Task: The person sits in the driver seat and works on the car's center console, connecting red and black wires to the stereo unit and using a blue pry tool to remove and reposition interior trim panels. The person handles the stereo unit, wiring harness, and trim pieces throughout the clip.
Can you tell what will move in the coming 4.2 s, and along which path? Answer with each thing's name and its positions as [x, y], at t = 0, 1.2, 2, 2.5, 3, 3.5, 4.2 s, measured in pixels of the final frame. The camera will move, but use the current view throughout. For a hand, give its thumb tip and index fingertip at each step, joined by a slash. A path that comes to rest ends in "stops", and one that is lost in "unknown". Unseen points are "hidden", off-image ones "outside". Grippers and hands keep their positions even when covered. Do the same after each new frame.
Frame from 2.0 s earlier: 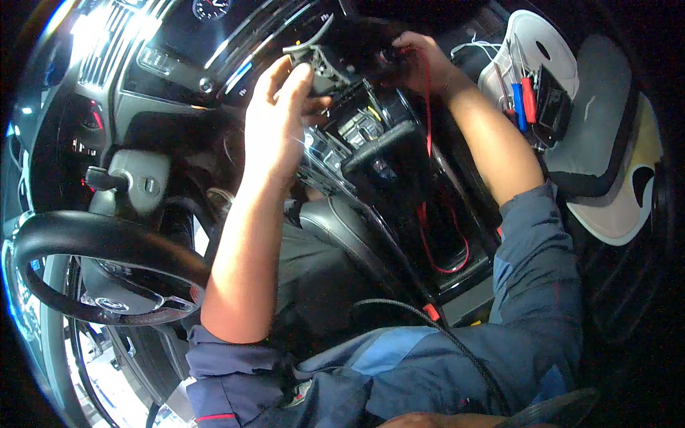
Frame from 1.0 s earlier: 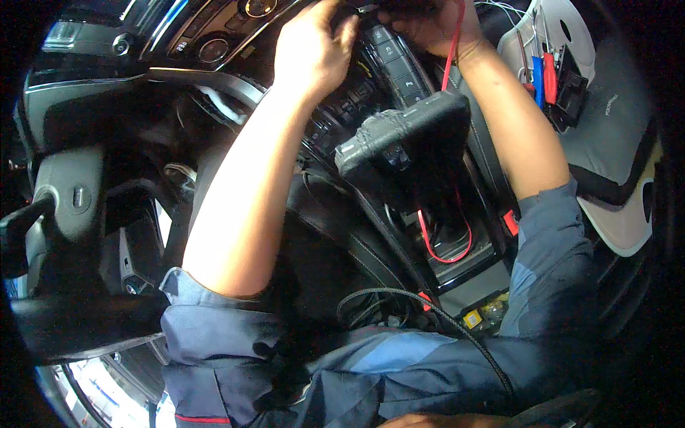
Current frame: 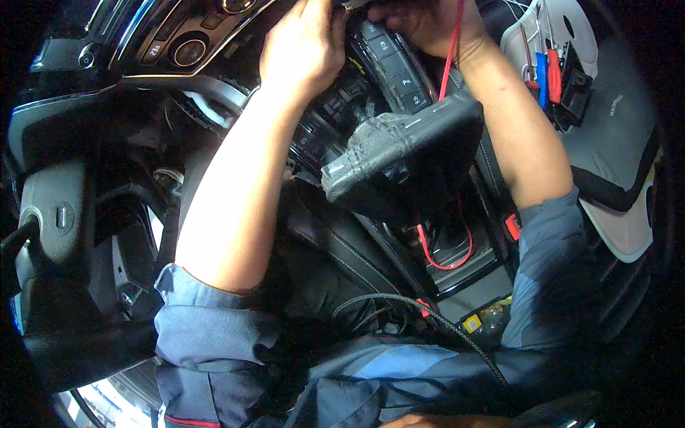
red retractable charging cable: [444, 88] [428, 86] [448, 89] [440, 148] [418, 105] [423, 23] [536, 41]
white wiring connector: [351, 4] [358, 8] [353, 11] [342, 18] [333, 24] stops
left hand: [345, 13]/outside [350, 19]/[339, 5] [351, 26]/[337, 10] [339, 33]/[330, 19] [305, 44]/[294, 22] [315, 47]/[327, 26] [424, 20]/outside

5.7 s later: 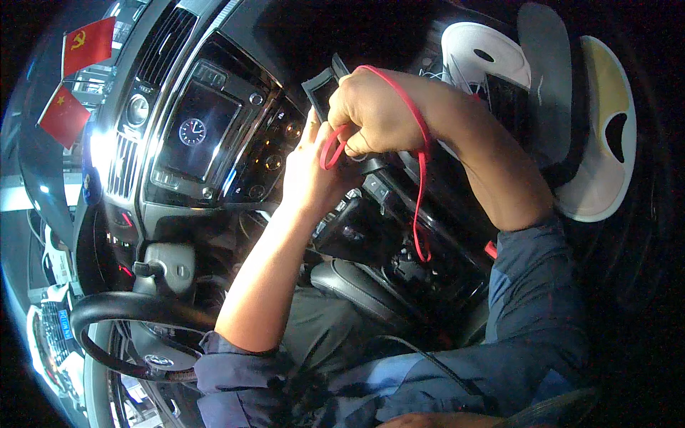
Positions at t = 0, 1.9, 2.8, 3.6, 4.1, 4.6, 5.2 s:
red retractable charging cable: [424, 155] [401, 166] [373, 164] [455, 161] [441, 184] [432, 90] [439, 140]
left hand: [360, 179]/[344, 125] [331, 307]/[329, 295] [321, 180]/[332, 186] [468, 260]/[470, 242] [407, 113]/[405, 95] [431, 130]/[427, 125] [399, 326]/[405, 303]
right hand: [356, 156]/[338, 142] [374, 136]/[381, 136] [364, 158]/[362, 159] [399, 100]/[409, 102] [370, 49]/[369, 59] [391, 49]/[404, 62] [397, 119]/[380, 95]

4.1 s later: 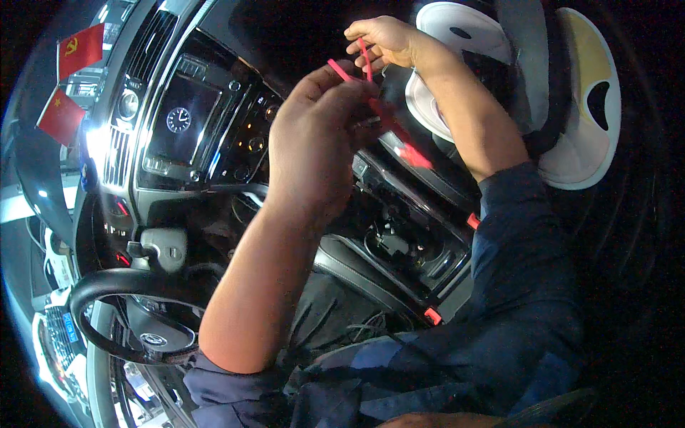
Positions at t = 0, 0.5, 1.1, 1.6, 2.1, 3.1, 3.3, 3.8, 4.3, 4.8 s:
red retractable charging cable: [405, 150] [399, 65] [414, 115] [417, 124] [341, 128] stops
left hand: [362, 83]/[364, 69] [403, 104]/[400, 100] [380, 298]/[385, 275] [252, 309]/[291, 289] [241, 242]/[247, 232] [314, 209]/[308, 207] [310, 210]/[307, 210] [310, 208]/[303, 205] [314, 210]/[310, 203] [312, 207]/[308, 200]
right hand: [343, 32]/[344, 42] [364, 32]/[379, 43] [374, 98]/[358, 76] [401, 104]/[416, 94] [306, 153]/[301, 142] [309, 166]/[307, 154] [318, 149]/[309, 140] [319, 132]/[311, 124] [305, 155]/[299, 148] [311, 179]/[303, 159]

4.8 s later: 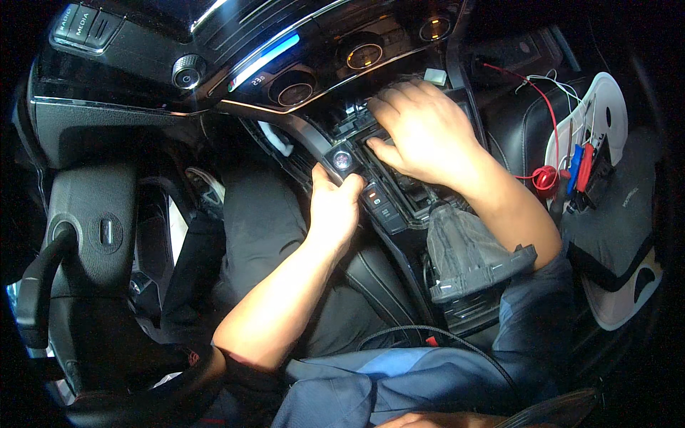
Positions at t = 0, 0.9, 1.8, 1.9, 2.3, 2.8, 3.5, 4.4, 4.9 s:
red-handled screwdriver: hidden [592, 172] [653, 188] hidden hidden [553, 100] [372, 86] [359, 111] hidden
left hand: [357, 177]/[347, 159] [344, 134]/[330, 131] [369, 139]/[338, 136] [370, 139]/[339, 137] [367, 145]/[357, 143] [364, 157]/[338, 154] [359, 156]/[330, 153] [359, 159]/[334, 156] [356, 136]/[323, 108]
right hand: [380, 143]/[381, 106] [598, 178]/[599, 162] [568, 167]/[575, 165] [572, 166]/[576, 165] unknown

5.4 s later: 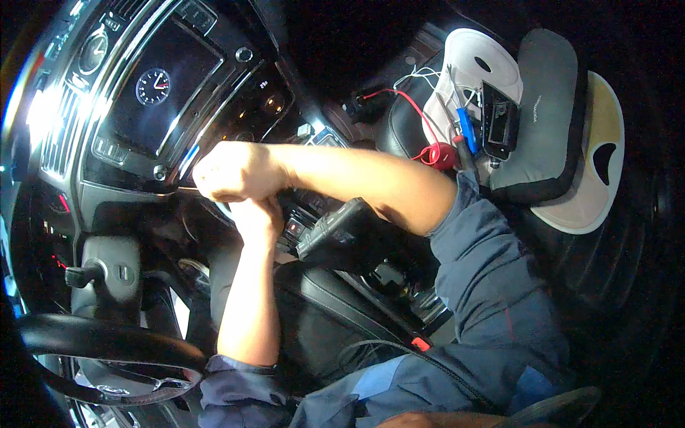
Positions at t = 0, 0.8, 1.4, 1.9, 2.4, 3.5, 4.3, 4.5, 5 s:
left hand: [266, 187]/[254, 171] [273, 187]/[264, 177] [283, 178]/[268, 174] [280, 182]/[270, 169] [278, 179]/[266, 175] [278, 176]/[269, 178] [281, 176]/[268, 172] [286, 177]/[269, 170] [291, 177]/[271, 165]
right hand: [205, 203]/[207, 197] [216, 212]/[214, 209] [213, 233]/[232, 210] [230, 193]/[235, 182] [224, 175]/[221, 159] [233, 179]/[235, 163] [238, 177]/[230, 161] [236, 189]/[224, 175] [231, 189]/[222, 174]

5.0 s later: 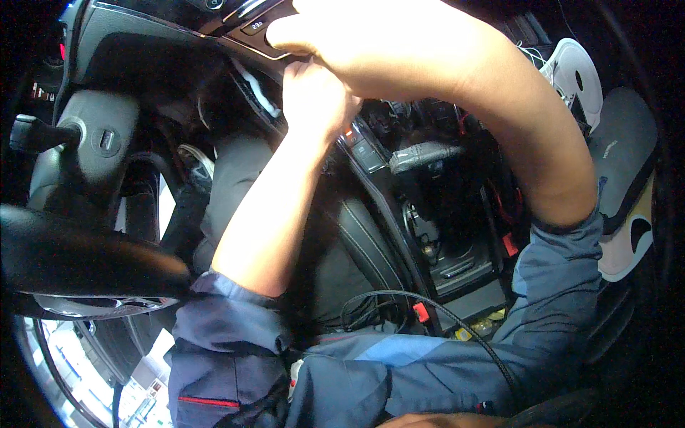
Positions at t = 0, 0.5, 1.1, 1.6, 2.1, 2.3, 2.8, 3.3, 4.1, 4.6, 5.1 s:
red-handled screwdriver: hidden hidden hidden hidden hidden hidden hidden hidden hidden outside [411, 5]
left hand: [357, 80]/[339, 59] [351, 83]/[329, 64] [347, 76]/[324, 58] [342, 73]/[331, 64] [341, 76]/[336, 67] [343, 79]/[333, 57] [337, 79]/[333, 57] [337, 79]/[336, 56] [331, 72]/[328, 65] [332, 59]/[318, 46] [350, 67]/[346, 63]
right hand: [309, 51]/[301, 32] [315, 57]/[310, 37] [322, 41]/[323, 19] [327, 40]/[324, 17] [321, 48]/[310, 19] [321, 59]/[310, 28] [328, 45]/[321, 14] [330, 38]/[326, 26] [353, 16]/[348, 2] outside [410, 3]/outside

